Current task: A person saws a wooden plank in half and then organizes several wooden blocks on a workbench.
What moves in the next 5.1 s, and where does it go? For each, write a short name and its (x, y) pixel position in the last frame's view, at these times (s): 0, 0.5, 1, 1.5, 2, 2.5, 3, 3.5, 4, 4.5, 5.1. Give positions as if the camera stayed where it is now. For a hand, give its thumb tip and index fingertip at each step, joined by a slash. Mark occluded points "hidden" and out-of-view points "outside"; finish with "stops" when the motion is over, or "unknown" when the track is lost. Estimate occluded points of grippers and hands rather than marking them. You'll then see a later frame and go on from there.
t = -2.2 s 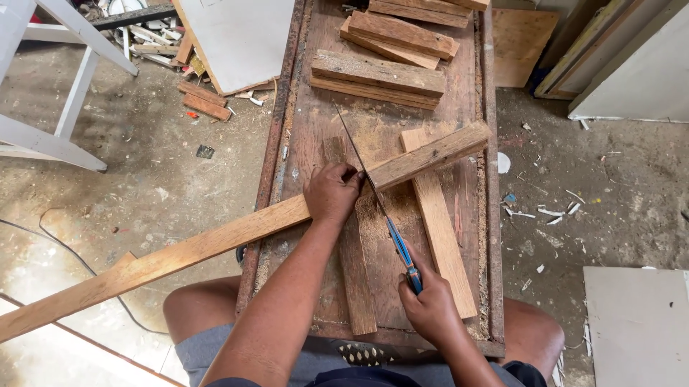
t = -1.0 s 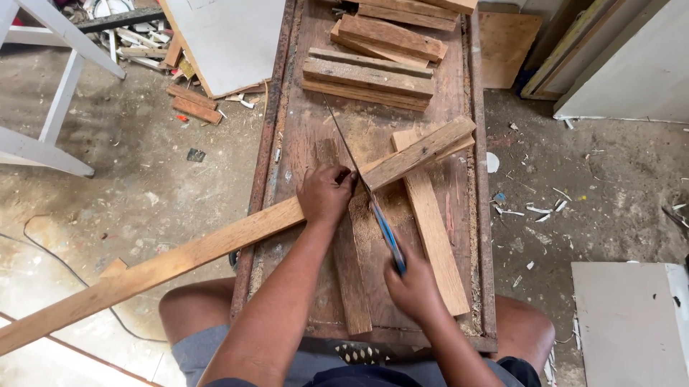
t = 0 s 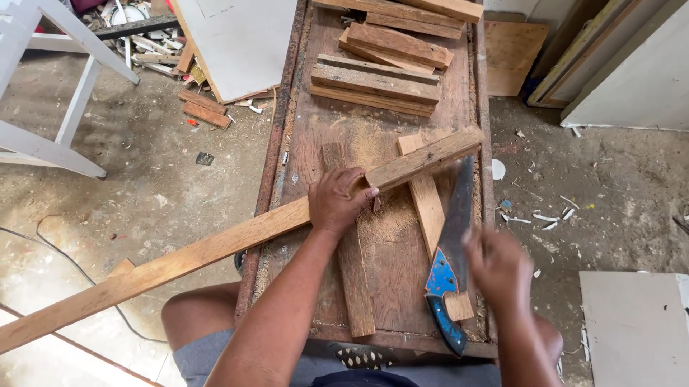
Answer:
hand saw with blue handle: (453, 247) (453, 247) (453, 247) (453, 247) (453, 247) (453, 247) (453, 247) (453, 247) (453, 247) (453, 247) (512, 266)
left hand: (375, 192)/(361, 171) (372, 196)/(358, 173) (370, 195)/(360, 174) (368, 199)/(360, 183) (371, 203)/(363, 188) (371, 205)/(363, 189) (371, 205)/(362, 188) (371, 206)/(362, 188) (369, 206)/(362, 189) (359, 185)/(351, 173) (363, 184)/(354, 176)
right hand: (466, 241)/(470, 229) (478, 139)/(479, 139) (480, 137)/(480, 139) (479, 136)/(480, 139) (479, 134)/(480, 139) (475, 135)/(478, 139) (475, 135)/(478, 138) (485, 131)/(480, 139) (508, 118)/(480, 137) (431, 291)/(450, 259) (469, 349)/(502, 312)

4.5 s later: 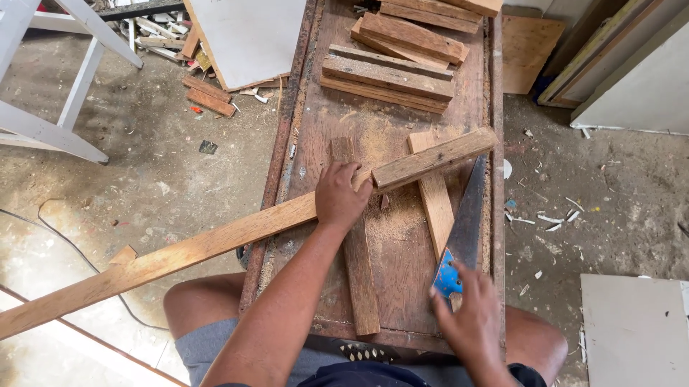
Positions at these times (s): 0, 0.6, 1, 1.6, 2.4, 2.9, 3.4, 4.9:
hand saw with blue handle: (461, 247) (521, 270) (405, 252) (405, 239) (409, 242) (396, 221) (446, 227) (484, 239)
left hand: (367, 181)/(359, 168) (371, 180)/(361, 172) (373, 180)/(366, 173) (370, 178)/(364, 172) (370, 178)/(364, 172) (371, 177)/(363, 171) (362, 177)/(363, 160) (313, 224)/(305, 188)
right hand: (436, 290)/(456, 260) (473, 351)/(508, 315) (426, 335)/(432, 296) (427, 313)/(428, 277) (437, 316)/(433, 279) (424, 292)/(418, 258) (441, 298)/(458, 274) (472, 314)/(485, 295)

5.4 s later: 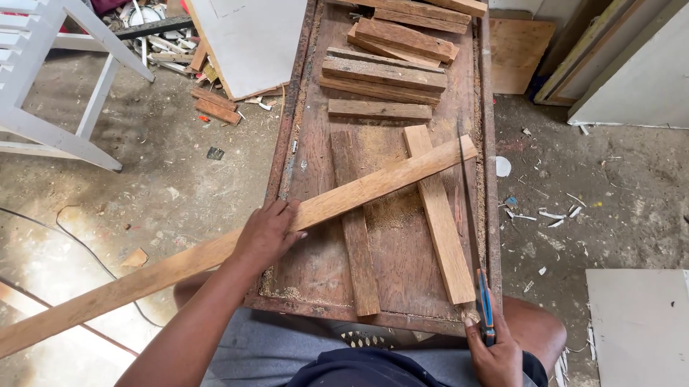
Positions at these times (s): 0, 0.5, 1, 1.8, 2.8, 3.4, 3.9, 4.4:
hand saw with blue handle: (475, 247) (508, 269) (520, 275) (512, 274) (520, 272) (530, 284) (529, 285) (486, 263)
long wooden plank: (242, 239) (273, 226) (291, 221) (292, 222) (298, 213) (314, 211) (310, 212) (303, 215)
light flat wooden board: (439, 214) (439, 214) (439, 214) (439, 214) (439, 214) (437, 217) (400, 226) (400, 226)
left hand: (303, 236)/(300, 203) (346, 231)/(342, 198) (415, 226)/(398, 184) (391, 335)/(389, 306) (409, 218)/(399, 191) (441, 276)/(484, 281) (422, 250)/(429, 207) (427, 214)/(419, 194)
right hand: (468, 322)/(488, 291) (495, 341)/(519, 312) (504, 349)/(529, 321) (497, 346)/(522, 315) (503, 346)/(531, 315) (514, 356)/(541, 331) (512, 355)/(539, 326) (492, 343)/(518, 317)

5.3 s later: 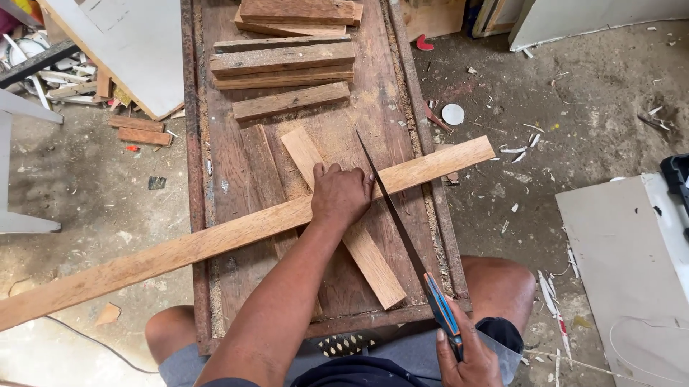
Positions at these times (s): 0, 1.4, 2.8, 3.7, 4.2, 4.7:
hand saw with blue handle: (416, 256) (408, 238) (414, 247) (403, 226) (391, 203) (389, 193)
right hand: (441, 331)/(450, 297) (434, 310)/(439, 279) (441, 319)/(447, 290) (424, 295)/(429, 265) (415, 271)/(421, 245) (411, 260)/(416, 232)

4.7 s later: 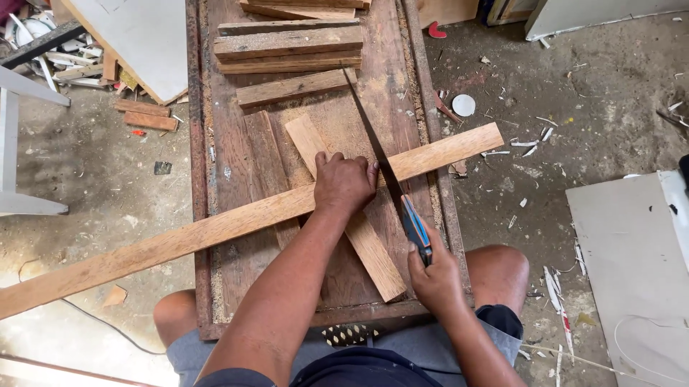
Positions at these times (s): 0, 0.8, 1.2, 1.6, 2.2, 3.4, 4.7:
hand saw with blue handle: (393, 184) (419, 245) (395, 188) (414, 237) (410, 225) (393, 190) (394, 190)
right hand: (413, 252)/(420, 224) (443, 317)/(449, 289) (418, 259)/(424, 230) (438, 308)/(446, 280) (434, 297)/(441, 269) (416, 264)/(424, 235) (416, 260)/(423, 231)

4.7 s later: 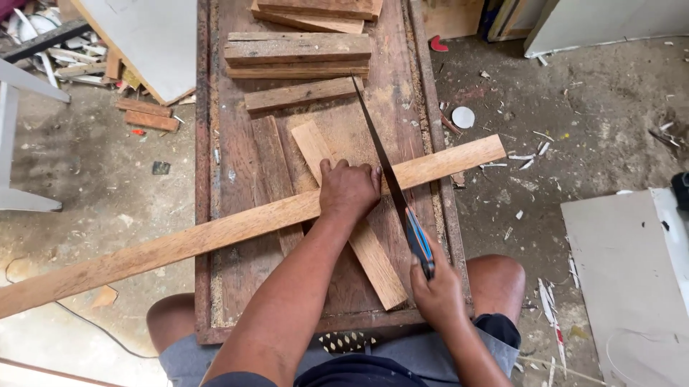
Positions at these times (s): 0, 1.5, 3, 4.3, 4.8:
hand saw with blue handle: (397, 195) (368, 200) (364, 191) (362, 185) (379, 212)
long wooden plank: (262, 219) (229, 233) stops
dark flat wooden board: (286, 218) (263, 229) stops
left hand: (382, 170)/(370, 187) (264, 181)/(216, 162) (351, 174)/(339, 177) (347, 178)/(338, 187) (346, 184)/(340, 194)
right hand: (417, 264)/(425, 236) (388, 268)/(391, 238) (393, 255)/(393, 227) (391, 251)/(391, 224) (406, 284)/(414, 256)

